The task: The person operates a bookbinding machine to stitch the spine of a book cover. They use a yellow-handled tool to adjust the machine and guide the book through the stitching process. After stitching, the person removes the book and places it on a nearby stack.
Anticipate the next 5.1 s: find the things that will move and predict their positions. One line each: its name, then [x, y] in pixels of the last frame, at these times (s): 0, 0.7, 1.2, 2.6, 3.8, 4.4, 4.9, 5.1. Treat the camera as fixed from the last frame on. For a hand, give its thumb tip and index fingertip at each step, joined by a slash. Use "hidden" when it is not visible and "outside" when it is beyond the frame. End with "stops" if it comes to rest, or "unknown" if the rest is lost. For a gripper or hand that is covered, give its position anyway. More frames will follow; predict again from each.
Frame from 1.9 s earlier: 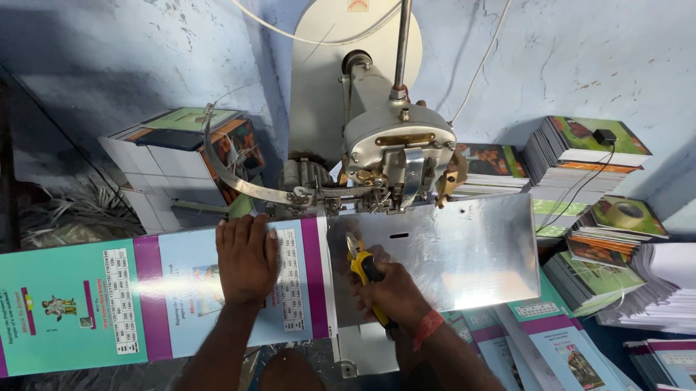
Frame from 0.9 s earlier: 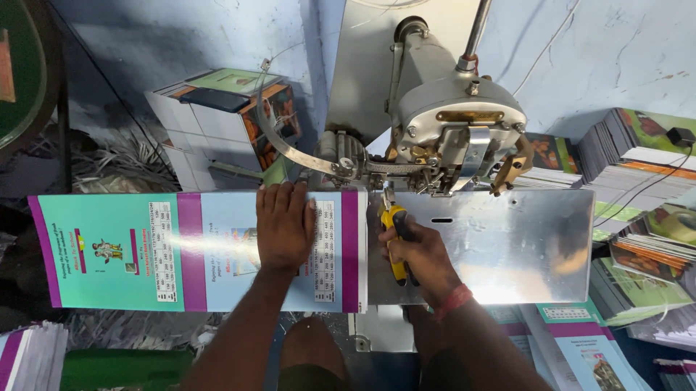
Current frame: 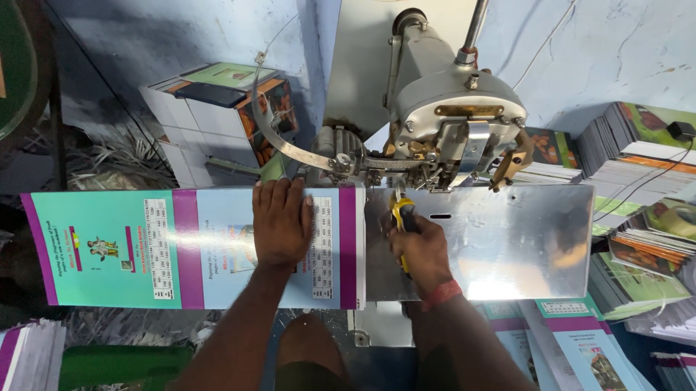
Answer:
yellow and black pliers: [401, 213] [387, 215] [402, 211] [396, 212] [405, 203] [401, 199] [414, 223] [532, 85]
left hand: [307, 199]/[298, 180] [307, 200]/[297, 180] [306, 198]/[297, 180] [307, 200]/[296, 180] [405, 197]/[400, 205] [409, 197]/[397, 214] [383, 76]/[373, 100] outside
right hand: [395, 234]/[390, 229] [382, 244]/[376, 227] [394, 233]/[388, 225] [388, 245]/[384, 230] [398, 224]/[384, 217] [402, 222]/[390, 215] [430, 262]/[418, 251] [503, 130]/[512, 114]

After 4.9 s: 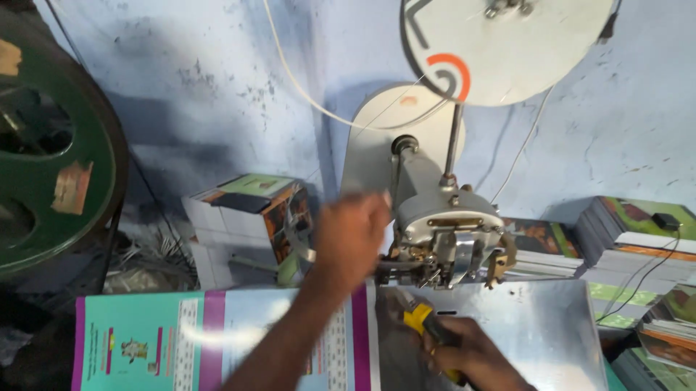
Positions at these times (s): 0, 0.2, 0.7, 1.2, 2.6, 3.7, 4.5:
yellow and black pliers: [421, 319] [495, 208] [601, 57] outside [491, 273] [413, 308] [409, 304]
white round wire spool: [508, 20] [508, 20] [505, 1] [507, 1] [494, 89] hidden hidden
left hand: [383, 203]/[377, 218] [381, 90]/[373, 80] [415, 82]/[412, 91] [326, 59]/[332, 66] [347, 142]/[311, 115] [407, 314]/[419, 322] [407, 314]/[413, 328]
right hand: [439, 360]/[427, 348] [479, 242]/[485, 229] [565, 56]/[566, 45] outside [486, 317]/[477, 311] [409, 331]/[404, 335] [409, 322]/[405, 318]

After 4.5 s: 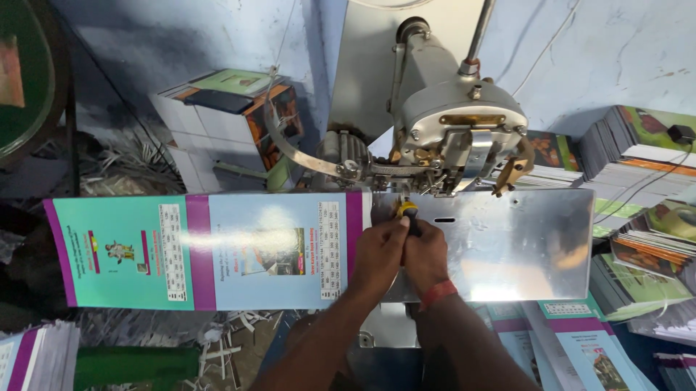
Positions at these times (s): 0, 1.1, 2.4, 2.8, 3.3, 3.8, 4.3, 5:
left hand: [405, 221]/[409, 235] [404, 221]/[409, 229] [400, 223]/[408, 225] [400, 224]/[410, 227] [400, 222]/[409, 225] [399, 221]/[408, 224] [402, 222]/[410, 223] [390, 225]/[403, 221]

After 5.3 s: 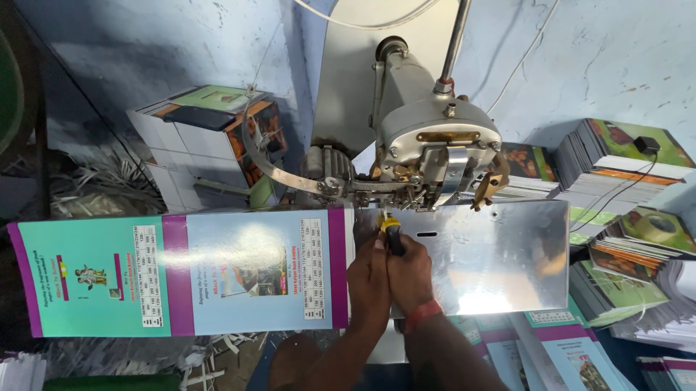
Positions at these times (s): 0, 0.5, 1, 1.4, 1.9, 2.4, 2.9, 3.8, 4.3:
yellow and black pliers: [389, 227] [390, 227] [392, 228] [383, 231] [384, 228] [383, 227] [387, 228] [418, 255] [411, 234]
left hand: [377, 244]/[389, 237] [377, 243]/[387, 235] [378, 246]/[387, 234] [370, 251]/[378, 235] [369, 249]/[382, 235] [367, 252]/[377, 235] [371, 251]/[381, 236] [386, 222]/[388, 217] [383, 206]/[387, 207]
right hand: [386, 242]/[386, 241] [386, 243]/[385, 242] [387, 247]/[386, 243] [378, 251]/[379, 244] [384, 252]/[380, 247] [381, 248]/[379, 244] [384, 250]/[382, 244] [415, 285]/[411, 279] [411, 253]/[408, 248]

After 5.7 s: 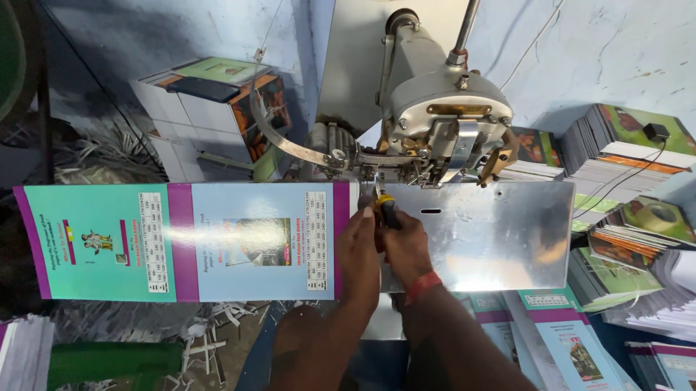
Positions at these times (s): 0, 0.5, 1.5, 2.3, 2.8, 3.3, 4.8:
left hand: [365, 213]/[380, 207] [372, 216]/[377, 202] [380, 216]/[383, 202] [380, 212]/[383, 200] [380, 215]/[383, 203] stops
right hand: [380, 227]/[377, 222] [378, 219]/[379, 218] [380, 218]/[385, 220] [386, 214]/[385, 214] [388, 215]/[387, 215] [389, 216]/[388, 216] [389, 215]/[395, 217]

